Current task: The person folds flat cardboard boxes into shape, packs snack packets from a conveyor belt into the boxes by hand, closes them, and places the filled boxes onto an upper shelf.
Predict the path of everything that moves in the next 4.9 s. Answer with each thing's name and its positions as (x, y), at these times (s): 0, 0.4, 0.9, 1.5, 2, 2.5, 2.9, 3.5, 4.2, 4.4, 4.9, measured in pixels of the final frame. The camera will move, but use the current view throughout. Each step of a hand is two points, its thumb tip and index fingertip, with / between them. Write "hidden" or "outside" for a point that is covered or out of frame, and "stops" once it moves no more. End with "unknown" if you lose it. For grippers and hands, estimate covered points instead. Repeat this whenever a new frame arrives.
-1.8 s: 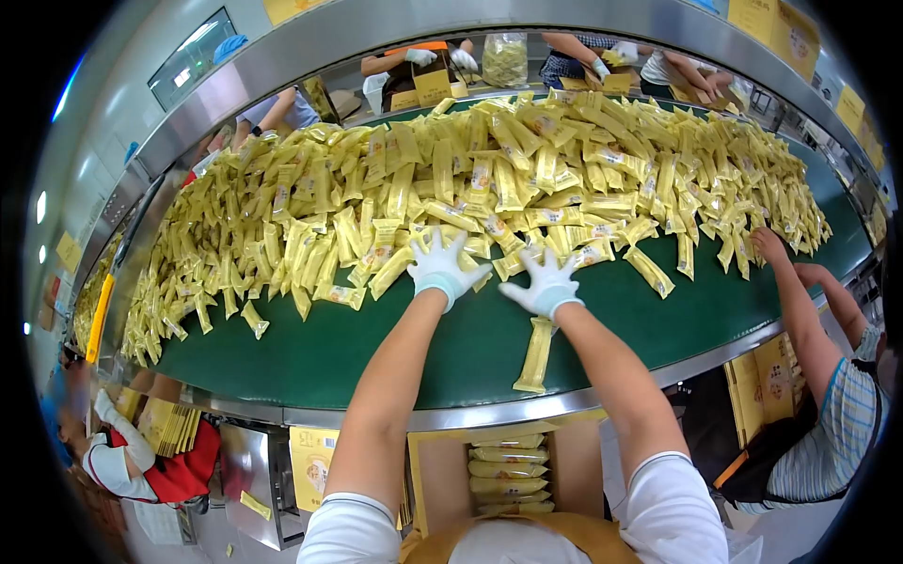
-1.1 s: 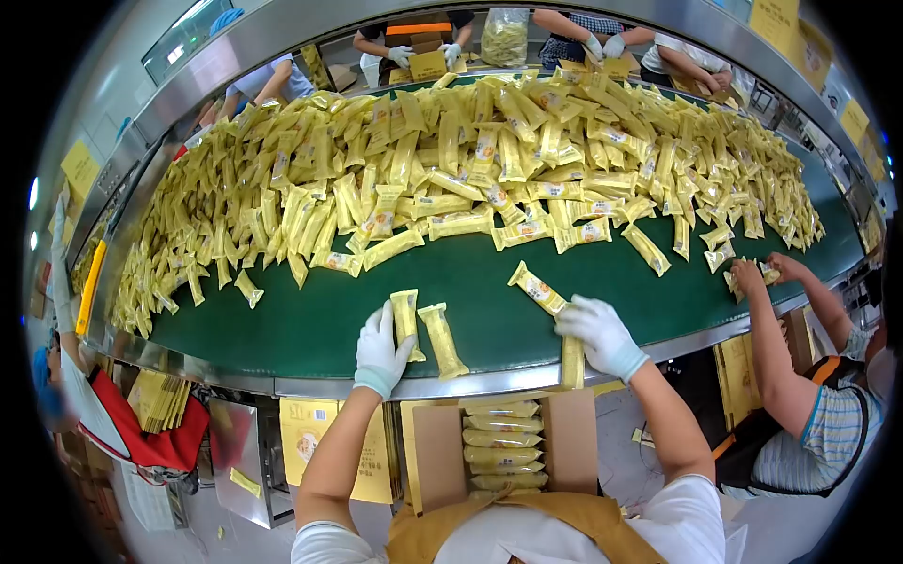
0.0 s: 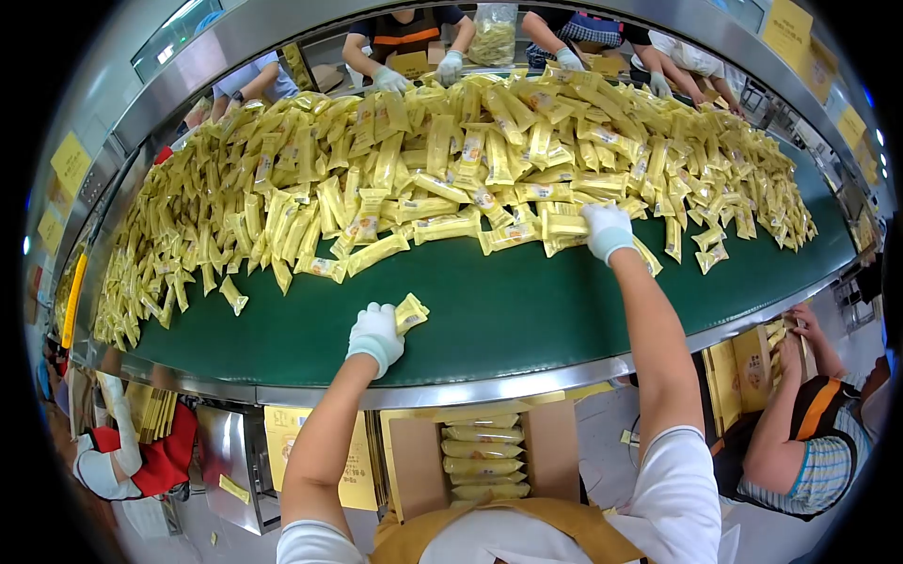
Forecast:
bunch of yellow snack packets: (404, 316) (403, 315) (418, 338) (404, 350) (403, 357) (402, 356) (401, 356) (400, 358) (382, 342) (406, 415) (483, 473)
bunch of yellow snack packets: (570, 226) (558, 246) (553, 281) (578, 295) (577, 299) (582, 270) (574, 271) (571, 298) (472, 480) (474, 479) (486, 505)
left hand: (399, 339)/(387, 317) (402, 337)/(390, 317) (427, 363)/(411, 327) (413, 371)/(395, 329) (411, 373)/(395, 338) (412, 371)/(393, 336) (412, 370)/(393, 337) (410, 371)/(392, 339) (392, 372)/(364, 327) (421, 452)/(384, 388) (508, 504)/(502, 452)
right hand: (586, 238)/(581, 220) (573, 256)/(573, 241) (549, 308)/(571, 250) (565, 336)/(577, 296) (576, 330)/(578, 308) (593, 292)/(594, 268) (580, 286)/(583, 264) (568, 325)/(578, 273) (477, 517)/(452, 484) (472, 514)/(450, 485) (515, 490)/(523, 468)

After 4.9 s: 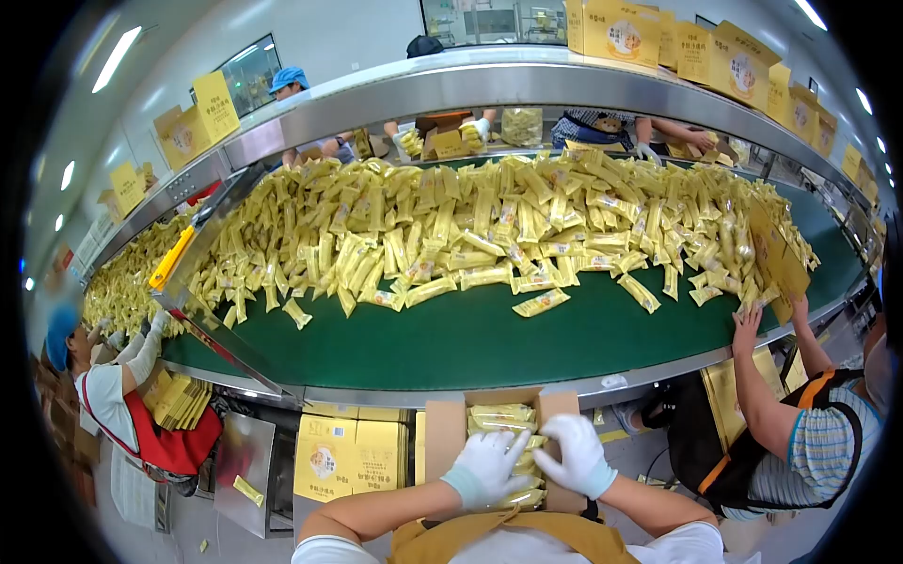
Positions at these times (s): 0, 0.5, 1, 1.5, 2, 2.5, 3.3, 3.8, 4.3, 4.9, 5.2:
open yellow cardboard box: (502, 454) (503, 462) (514, 382) (459, 221) (423, 61) (434, 56) (472, 29) stops
left hand: (528, 480)/(524, 431) (527, 479)/(529, 429) (458, 452)/(438, 413) (414, 293)/(405, 263) (384, 62)/(373, 63) (410, 78)/(383, 63) (437, 435)/(405, 426) (407, 441)/(406, 429) (413, 389)/(404, 369) (455, 197)/(440, 196) (462, 210)/(448, 202)
right hand: (535, 455)/(542, 433) (522, 410)/(525, 403) (571, 359)/(581, 370) (588, 259)/(577, 248) (481, 56)/(501, 29) (491, 78)/(510, 51) (562, 419)/(592, 409) (589, 432)/(590, 411) (590, 371)/(597, 354) (495, 190)/(505, 183) (490, 193)/(499, 180)

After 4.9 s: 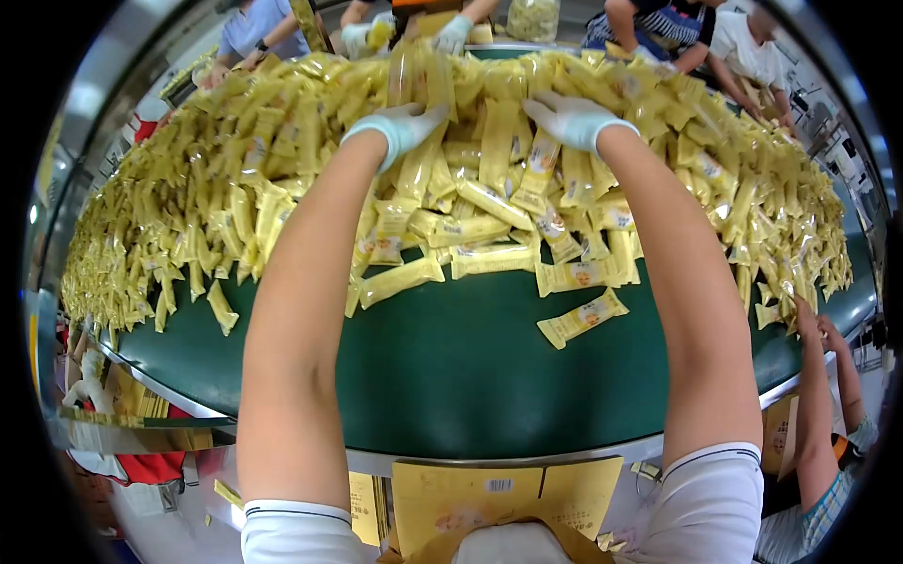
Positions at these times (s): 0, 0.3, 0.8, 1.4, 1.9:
heap of yellow snack packets: (487, 148) (486, 150) (484, 230) (501, 345) (558, 395)
left hand: (445, 114)/(418, 108) (458, 135)/(434, 116) (458, 253)/(456, 209) (474, 373)/(473, 310) (491, 503)/(504, 476)
right hand: (527, 107)/(540, 94) (513, 109)/(527, 87) (508, 209)/(530, 186) (521, 350)/(535, 296) (591, 467)/(584, 453)

